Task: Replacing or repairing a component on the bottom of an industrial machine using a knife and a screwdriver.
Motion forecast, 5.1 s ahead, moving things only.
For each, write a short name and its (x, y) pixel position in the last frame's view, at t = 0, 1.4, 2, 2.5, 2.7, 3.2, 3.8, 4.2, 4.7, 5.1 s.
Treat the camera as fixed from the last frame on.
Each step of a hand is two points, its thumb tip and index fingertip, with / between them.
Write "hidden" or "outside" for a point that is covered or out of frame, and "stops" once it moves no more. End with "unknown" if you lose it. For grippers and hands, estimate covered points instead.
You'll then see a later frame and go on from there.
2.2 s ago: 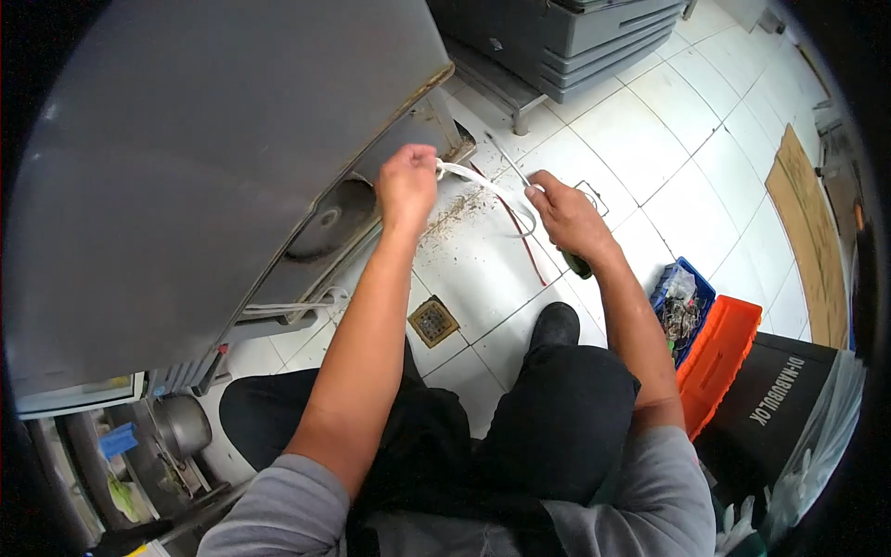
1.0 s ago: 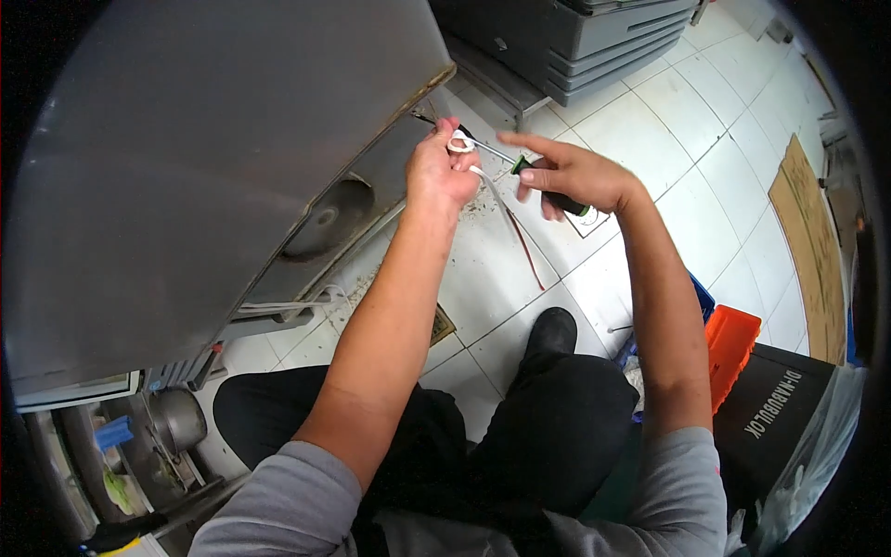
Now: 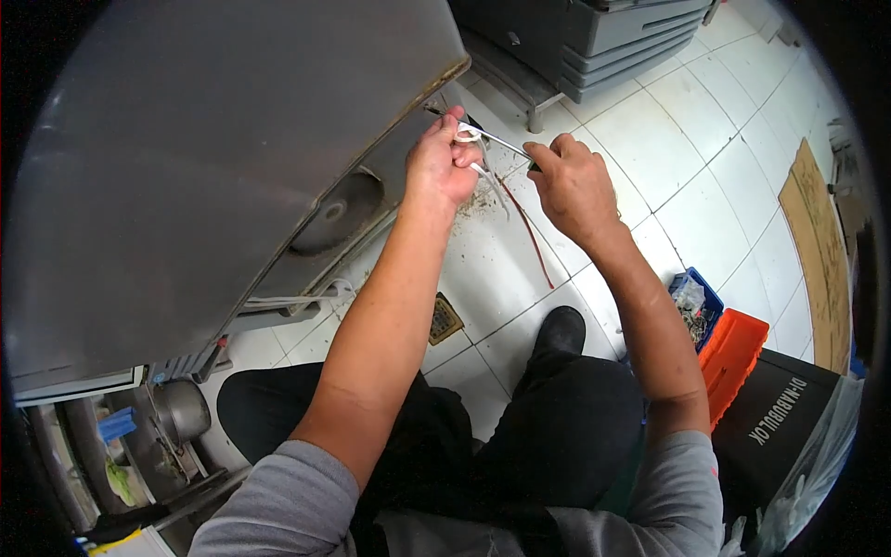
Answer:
green and black screwdriver: (530, 159) (467, 114) (480, 96) (495, 93) (490, 98) (495, 78) (495, 71) (507, 88) (526, 166) (528, 174)
white cord loop: (475, 164) (444, 131) (455, 131) (467, 134) (470, 141) (456, 167) (420, 154) (426, 125) (455, 143) (463, 153)
left hand: (444, 115)/(460, 112) (425, 117)/(414, 115) (418, 112)/(418, 121) (424, 113)/(412, 119) (426, 118)/(424, 122) (410, 129)/(413, 130) (409, 145)/(408, 150) (425, 139)/(425, 143) (423, 116)/(427, 118) (423, 118)/(426, 118)
right hand: (539, 173)/(534, 150) (435, 114)/(442, 120) (445, 107)/(455, 104) (458, 95)/(470, 103) (457, 96)/(466, 103) (466, 79)/(480, 81) (469, 70)/(483, 71) (484, 89)/(496, 77) (542, 199)/(536, 162) (541, 196)/(533, 164)

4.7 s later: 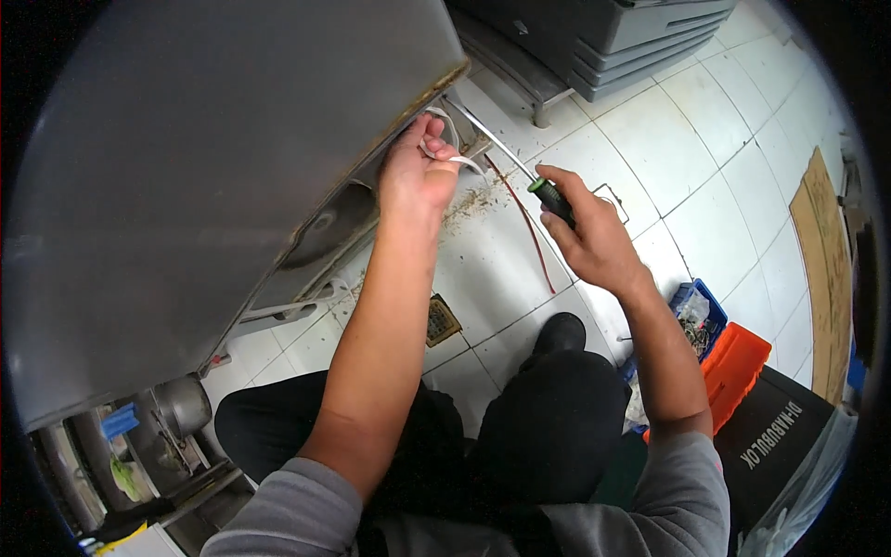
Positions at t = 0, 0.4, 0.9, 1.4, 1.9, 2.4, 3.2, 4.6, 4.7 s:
green and black screwdriver: (532, 180) (534, 188) (527, 187) (524, 168) (524, 191) (496, 212) (506, 207) (490, 212) (488, 211)
left hand: (418, 117)/(423, 119) (419, 118)/(422, 118) (413, 118)/(421, 117) (417, 118)/(420, 121) (419, 120)/(416, 128) (429, 120)/(440, 122) (427, 115)/(434, 118) (441, 123)/(453, 133) (438, 119)/(449, 126)
right hand: (548, 218)/(543, 175) (547, 213)/(540, 177) (541, 210)/(532, 179) (558, 193)/(536, 164) (536, 213)/(546, 206) (509, 237)/(512, 225) (526, 227)/(516, 200) (504, 240)/(495, 222) (503, 238)/(499, 210)

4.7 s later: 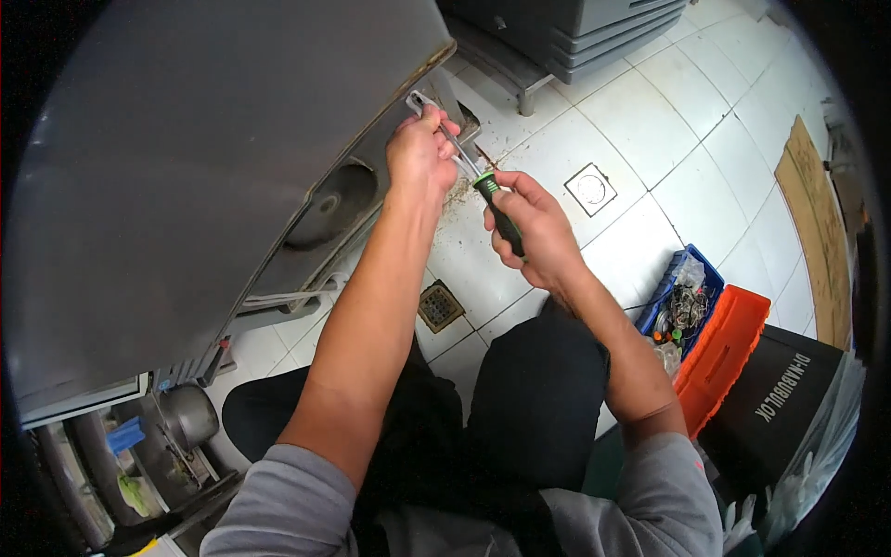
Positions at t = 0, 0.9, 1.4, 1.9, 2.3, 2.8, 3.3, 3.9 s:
green and black screwdriver: (482, 178) (645, 293) (660, 358) (684, 361) hidden hidden hidden hidden
white cord loop: (451, 142) (439, 167) (445, 143) stops
left hand: (431, 105)/(441, 111) (442, 255)/(453, 266) (475, 356)/(466, 351) outside unknown
right hand: (497, 200)/(492, 179) (632, 332)/(630, 316) (646, 372)/(662, 362) (674, 371)/(687, 362) (672, 368)/(682, 362) (704, 350)/(712, 345) (688, 249)/(686, 221) (168, 366)/(154, 345)

